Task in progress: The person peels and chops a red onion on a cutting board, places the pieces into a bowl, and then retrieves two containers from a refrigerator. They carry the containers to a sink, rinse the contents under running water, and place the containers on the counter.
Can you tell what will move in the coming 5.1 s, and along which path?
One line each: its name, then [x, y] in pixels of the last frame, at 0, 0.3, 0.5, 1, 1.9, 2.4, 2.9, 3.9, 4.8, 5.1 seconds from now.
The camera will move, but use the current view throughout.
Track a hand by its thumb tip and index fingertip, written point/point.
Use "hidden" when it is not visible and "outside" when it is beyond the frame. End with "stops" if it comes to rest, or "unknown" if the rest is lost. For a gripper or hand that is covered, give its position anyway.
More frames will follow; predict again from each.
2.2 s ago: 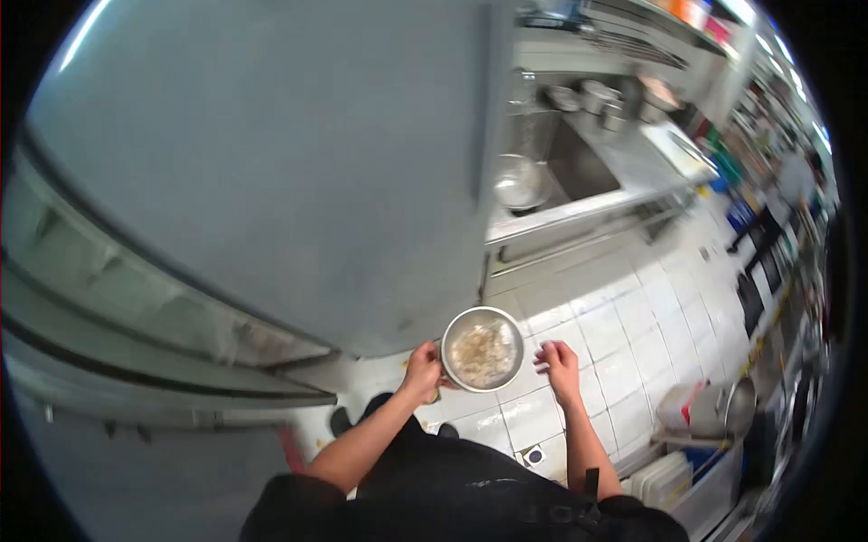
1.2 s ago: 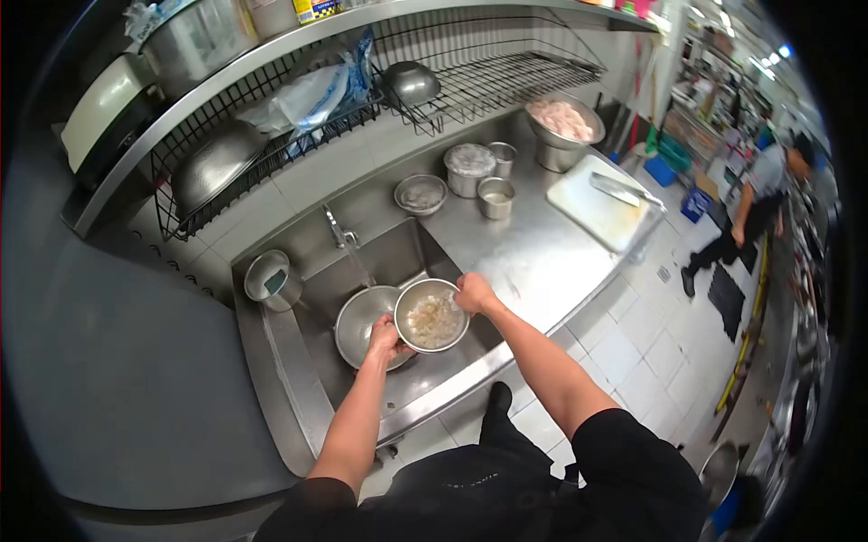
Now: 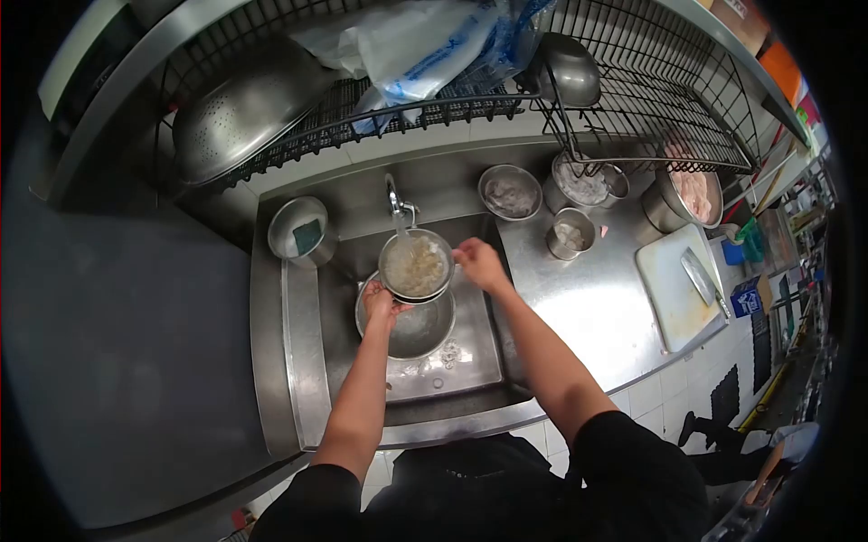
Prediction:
stacked round steel containers of pale yellow food: [415, 266] [398, 267] [401, 266] [413, 259] [413, 265] [440, 253] [433, 240] [438, 224] [436, 240] [436, 242]
left hand: [387, 281]/[384, 278] [379, 283]/[372, 281] [380, 283]/[374, 280] [379, 259]/[388, 263] [392, 276]/[392, 270] [404, 264]/[408, 261] [393, 250]/[397, 249] [392, 231]/[398, 229] [393, 242]/[398, 241] [394, 245]/[398, 245]
right hand: [461, 252]/[466, 246] [431, 259]/[435, 252] [429, 258]/[434, 256] [445, 255]/[447, 252] [446, 260]/[448, 251] [470, 249]/[474, 248] [464, 239]/[464, 234] [472, 222]/[468, 221] [466, 246]/[463, 246] [467, 247]/[462, 246]

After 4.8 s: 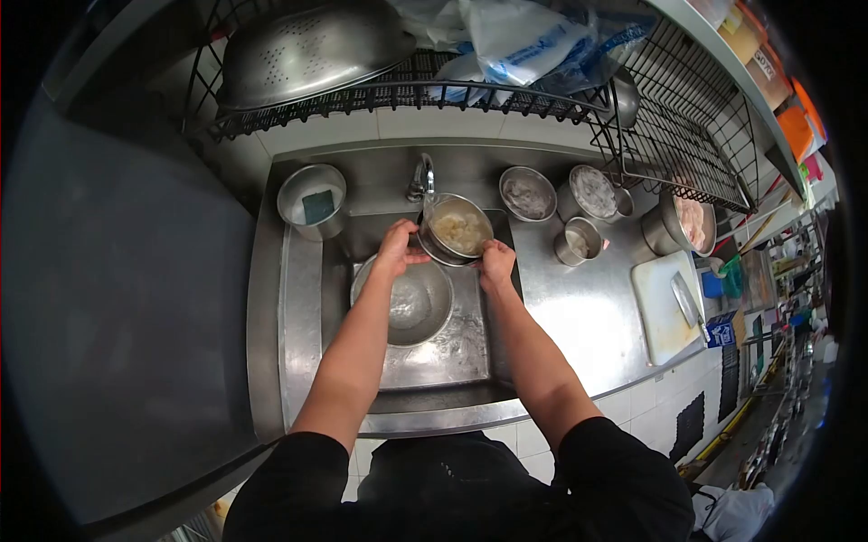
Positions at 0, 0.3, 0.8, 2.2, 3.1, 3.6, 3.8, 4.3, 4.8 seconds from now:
stacked round steel containers of pale yellow food: [456, 228] [455, 230] [453, 239] [378, 232] [409, 236] [459, 229] [472, 223] [517, 202] [534, 192]
shallow steel bowl of gray seafood: [528, 194] [528, 194] [528, 194] [528, 194] [528, 194] [532, 201] [540, 194] [603, 182] [636, 196]
left hand: [415, 223]/[419, 223] [416, 226]/[418, 227] [421, 248]/[417, 247] [373, 263]/[362, 261] [393, 265]/[384, 259] [438, 254]/[431, 245] [449, 247]/[443, 239] [499, 221]/[492, 215] [521, 211]/[513, 204]
right hand: [483, 238]/[479, 237] [483, 240]/[479, 238] [483, 239]/[482, 237] [440, 189]/[414, 215] [516, 209]/[506, 220] [543, 214]/[538, 216] [553, 209]/[547, 212] [618, 199]/[611, 203] [647, 212]/[640, 216]

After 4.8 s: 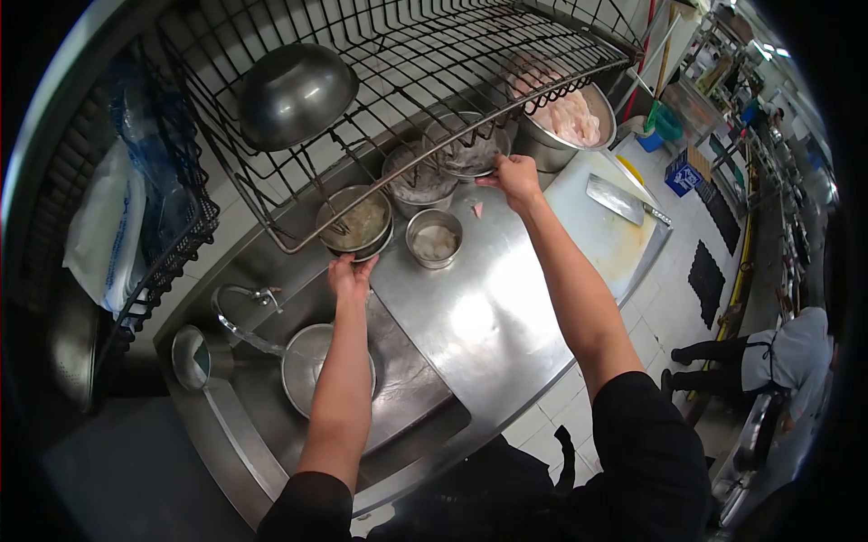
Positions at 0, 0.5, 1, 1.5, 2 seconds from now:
shallow steel bowl of gray seafood: [465, 145] [463, 202] [423, 234] stops
left hand: [353, 250]/[345, 245] [400, 259]/[398, 259] [396, 257]/[403, 254] [270, 323]/[268, 315] [262, 349]/[266, 347]
right hand: [493, 152]/[487, 162] [493, 209]/[486, 221] [453, 241]/[448, 251] [512, 286]/[525, 269] [279, 340]/[277, 344]

